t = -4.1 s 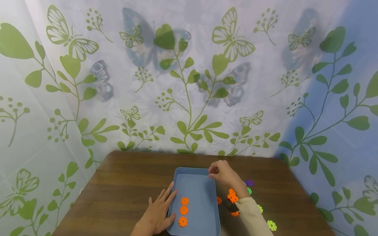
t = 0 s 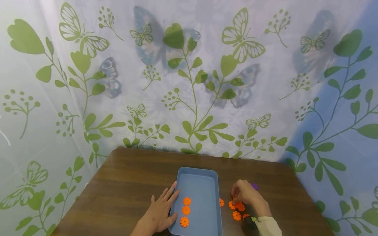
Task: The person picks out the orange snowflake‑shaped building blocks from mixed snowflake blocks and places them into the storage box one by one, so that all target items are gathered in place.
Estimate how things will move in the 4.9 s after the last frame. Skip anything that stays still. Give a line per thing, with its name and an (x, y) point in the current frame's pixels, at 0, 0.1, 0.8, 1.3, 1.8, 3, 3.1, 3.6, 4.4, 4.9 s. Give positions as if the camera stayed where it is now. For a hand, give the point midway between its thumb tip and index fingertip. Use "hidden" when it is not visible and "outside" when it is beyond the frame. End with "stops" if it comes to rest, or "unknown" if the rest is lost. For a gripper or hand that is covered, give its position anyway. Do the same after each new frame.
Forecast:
orange snowflake block: hidden hidden (236, 198) (228, 190) (221, 182) (196, 178) (194, 179) (191, 183) (189, 187) (188, 189)
right hand: (236, 201) (236, 201) (235, 196) (229, 188) (222, 181) (198, 177) (196, 177) (192, 181) (191, 186) (190, 187)

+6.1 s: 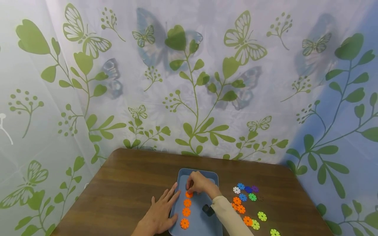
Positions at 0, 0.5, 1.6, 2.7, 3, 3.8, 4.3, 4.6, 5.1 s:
right hand: (190, 193) (193, 189) (227, 185) (250, 206) (248, 206) (241, 201) (241, 203) stops

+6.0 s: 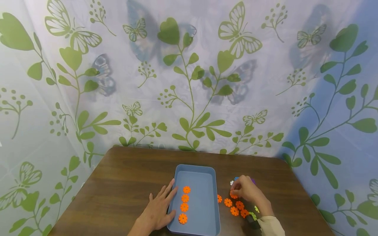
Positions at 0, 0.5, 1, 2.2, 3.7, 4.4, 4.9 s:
orange snowflake block: (234, 195) (230, 188) (224, 181) (201, 173) (189, 178) stops
right hand: (234, 195) (233, 188) (227, 181) (204, 173) (191, 177) stops

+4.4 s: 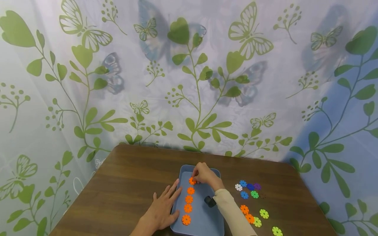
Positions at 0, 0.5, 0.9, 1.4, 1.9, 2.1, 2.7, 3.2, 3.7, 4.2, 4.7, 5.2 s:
right hand: (196, 180) (195, 180) (194, 180) (196, 176) (205, 175) (212, 176) (237, 187) (253, 198) (256, 207) (253, 216) (253, 219) (253, 220)

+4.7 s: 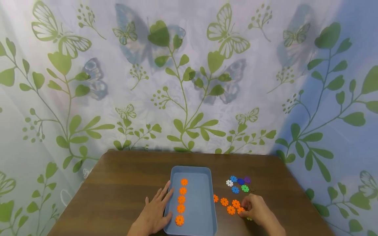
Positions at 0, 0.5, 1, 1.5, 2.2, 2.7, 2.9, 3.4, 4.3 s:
orange snowflake block: (241, 211) (242, 212) (241, 213) (232, 211) (199, 219) (197, 221) (197, 222) (197, 223) hidden
right hand: (244, 212) (244, 213) (244, 214) (231, 206) (199, 217) (197, 221) (198, 222) (199, 224) (199, 227)

